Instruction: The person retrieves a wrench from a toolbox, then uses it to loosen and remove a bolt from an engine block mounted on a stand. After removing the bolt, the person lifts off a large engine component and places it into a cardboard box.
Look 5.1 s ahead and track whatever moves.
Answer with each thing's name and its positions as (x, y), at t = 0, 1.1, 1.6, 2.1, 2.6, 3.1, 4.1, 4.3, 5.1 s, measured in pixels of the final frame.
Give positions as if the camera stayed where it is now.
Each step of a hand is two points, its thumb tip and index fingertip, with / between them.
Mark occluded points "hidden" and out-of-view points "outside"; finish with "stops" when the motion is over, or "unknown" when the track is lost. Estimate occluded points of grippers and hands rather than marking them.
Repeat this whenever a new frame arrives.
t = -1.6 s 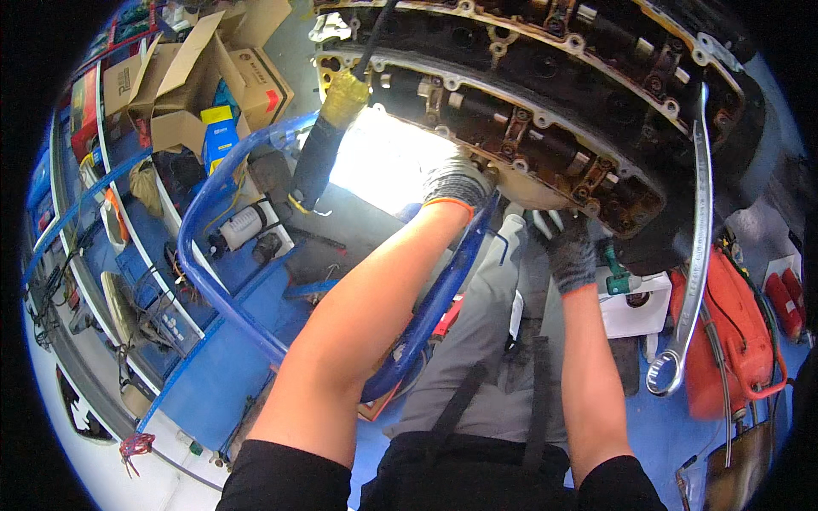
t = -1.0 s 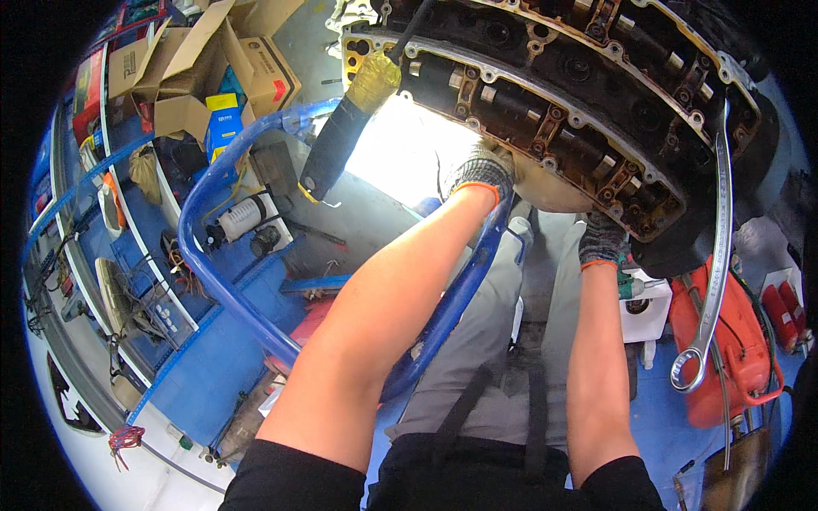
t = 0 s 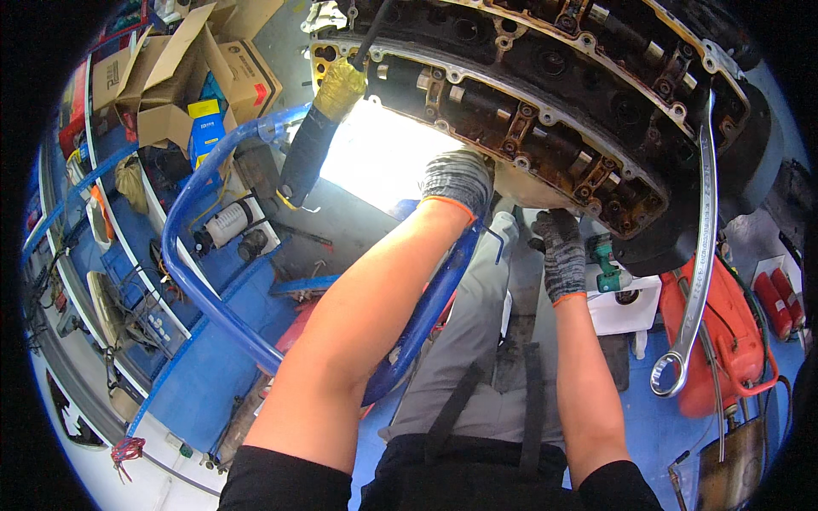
oxygen sensor with cable and green plug: hidden hidden (460, 167) (463, 175) (447, 165) (428, 164) (155, 289) (177, 317) (237, 267)
metal exhaust heat shield: (498, 176) (498, 176) (498, 176) (498, 176) (498, 176) (498, 176) (511, 157) (511, 155) (522, 148)
black sensor socket: (537, 243) (527, 259) (476, 191) (489, 196) (462, 230) (430, 271) (255, 357) (261, 349) (284, 339)
left hand: (475, 182)/(467, 176) (469, 163)/(462, 177) (458, 183)/(454, 182) (456, 195)/(451, 189) (437, 225)/(442, 206) (441, 246)/(432, 242) (218, 372)/(210, 327) (234, 356)/(228, 335) (264, 332)/(240, 311)
right hand: (537, 225)/(541, 212) (529, 245)/(526, 236) (462, 190)/(469, 170) (468, 201)/(480, 171) (446, 246)/(426, 225) (457, 289)/(446, 259) (594, 193)/(594, 172) (594, 199)/(595, 171) (574, 159)/(596, 139)

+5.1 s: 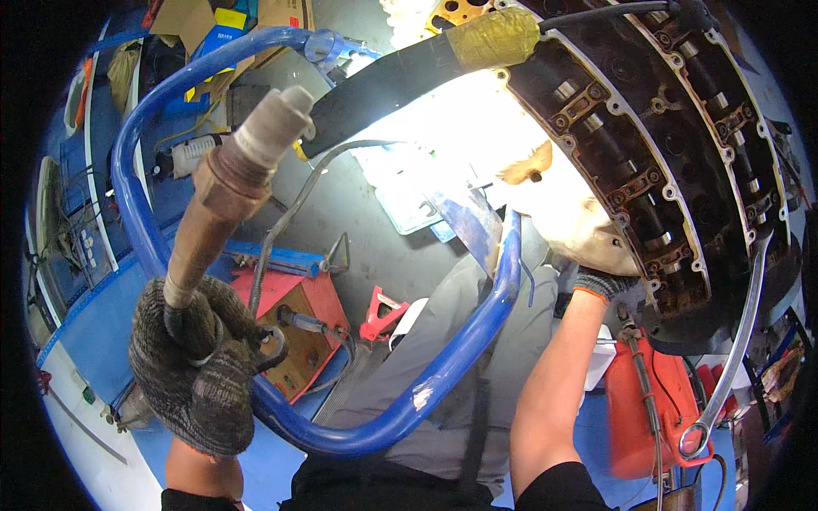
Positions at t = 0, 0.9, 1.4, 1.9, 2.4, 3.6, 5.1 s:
oxygen sensor with cable and green plug: (220, 204) (203, 194) (196, 190) (243, 204) (316, 222) (281, 227) (348, 226)
metal exhaust heat shield: (543, 189) (538, 184) (534, 182) (546, 185) (546, 184) (533, 237) (510, 181)
black sensor socket: (266, 347) (219, 324) (237, 331) (257, 326) hidden (275, 331) hidden
left hand: (237, 329)/(201, 279) (178, 316)/(149, 265) (202, 319)/(171, 268) (218, 317)/(180, 265) (267, 326)/(241, 301) (257, 318)/(235, 315) (290, 306)/(269, 286)
right hand: (597, 220)/(622, 210) (635, 232)/(628, 205) (636, 227)/(628, 201) (622, 242)/(629, 227) (621, 233)/(629, 214) (624, 316)/(613, 294) (535, 215)/(555, 202)

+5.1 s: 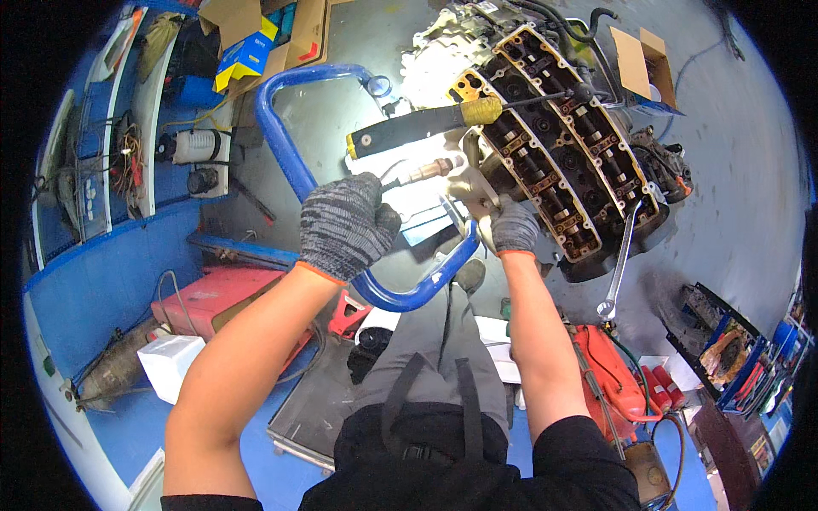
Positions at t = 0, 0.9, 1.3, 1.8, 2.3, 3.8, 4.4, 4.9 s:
oxygen sensor with cable and green plug: (424, 172) (332, 133) (68, 137) hidden hidden (645, 467) (593, 337) (593, 342)
metal exhaust heat shield: (473, 189) (536, 261) (580, 331) (633, 400) (637, 431) (621, 486) (638, 483) (674, 414)
black sensor socket: hidden (363, 234) (140, 310) (385, 376) (719, 439) hidden hidden hidden
left hand: (381, 209)/(370, 198) (341, 195)/(342, 197) (83, 237)/(91, 224) unknown
right hand: (488, 208)/(501, 202) (557, 308)/(562, 315) (594, 384)/(598, 382) (621, 448)/(629, 439) (619, 470)/(631, 461) (633, 479)/(633, 436) (634, 479)/(617, 474) (693, 449)/(688, 400)

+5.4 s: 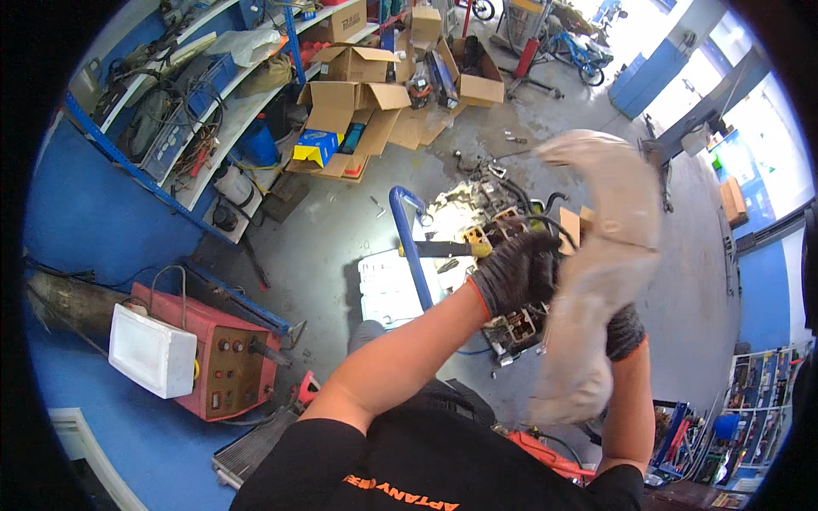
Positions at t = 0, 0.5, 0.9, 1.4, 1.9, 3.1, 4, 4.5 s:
oxygen sensor with cable and green plug: (543, 222) (347, 112) (267, 84) (331, 70) (412, 38) (516, 30) (516, 35) (474, 48)
metal exhaust heat shield: (598, 271) (332, 169) (352, 87) (376, 66) (428, 43) (546, 66) (517, 42) (470, 45)
left hand: (545, 239)/(557, 243) (359, 203)/(366, 204) (266, 91)/(273, 90) (311, 81)/(323, 83) (388, 47)/(396, 53) (495, 27)/(500, 31) (520, 36)/(518, 38) (478, 49)/(474, 52)
right hand: (587, 286)/(575, 270) (364, 158)/(384, 161) (361, 87)/(371, 97) (382, 66)/(390, 73) (435, 42)/(441, 49) (543, 55)/(551, 58) (532, 51)/(531, 51) (479, 47)/(483, 53)

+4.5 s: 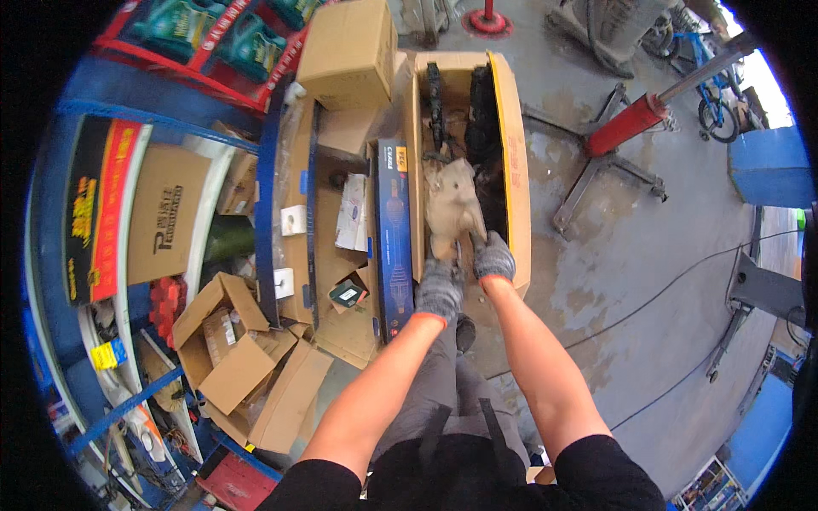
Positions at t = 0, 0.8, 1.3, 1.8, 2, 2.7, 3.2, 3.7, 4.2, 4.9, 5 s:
metal exhaust heat shield: (451, 207) (469, 219) (469, 219) hidden hidden hidden hidden hidden hidden hidden hidden
left hand: (460, 274)/(452, 264) (420, 271)/(422, 269) (511, 386)/(517, 389) (610, 330)/(615, 323) (642, 334)/(645, 326) (699, 421)/(698, 417) (699, 442)/(699, 440) (690, 486)/(690, 485) (695, 479)/(695, 476) (686, 501)/(688, 497) (690, 497)/(691, 495)
right hand: (475, 235)/(487, 242) (468, 284)/(472, 275) (538, 414)/(548, 402) (579, 443)/(582, 439) (545, 472)/(541, 472) (637, 491)/(631, 489) (641, 502)/(637, 500) (643, 509)/(639, 508) outside outside outside

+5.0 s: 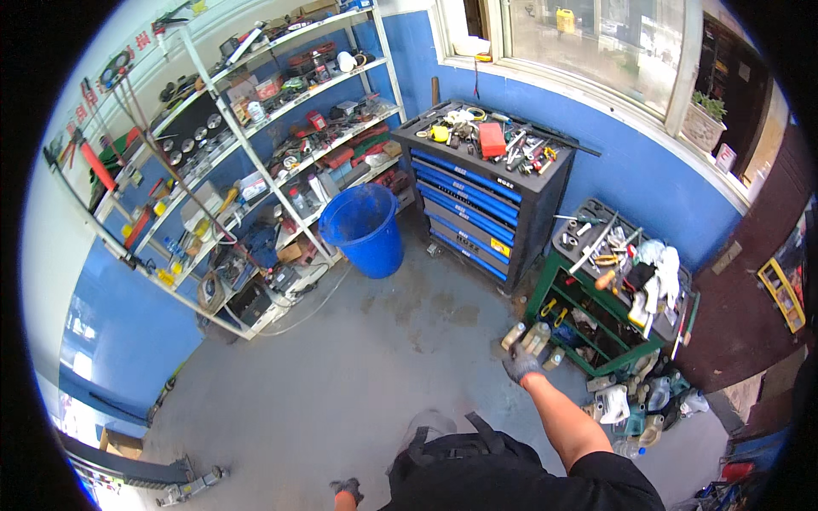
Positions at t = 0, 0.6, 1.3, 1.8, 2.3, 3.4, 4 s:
red plastic socket case: (492, 139) (492, 139) (501, 143) (504, 145) (499, 137) (447, 103) (352, 107)
left hand: (356, 484)/(353, 481) (352, 272)/(349, 271) (458, 132)/(463, 134) (486, 148)/(497, 144) (471, 146)/(477, 143) (442, 109)/(438, 110) (353, 115)/(346, 118)
right hand: (505, 362)/(514, 350) (484, 163)/(508, 147) (518, 152)/(524, 160) (518, 172)/(528, 158) (513, 155)/(518, 153) (448, 116)/(461, 119) (367, 115)/(371, 118)

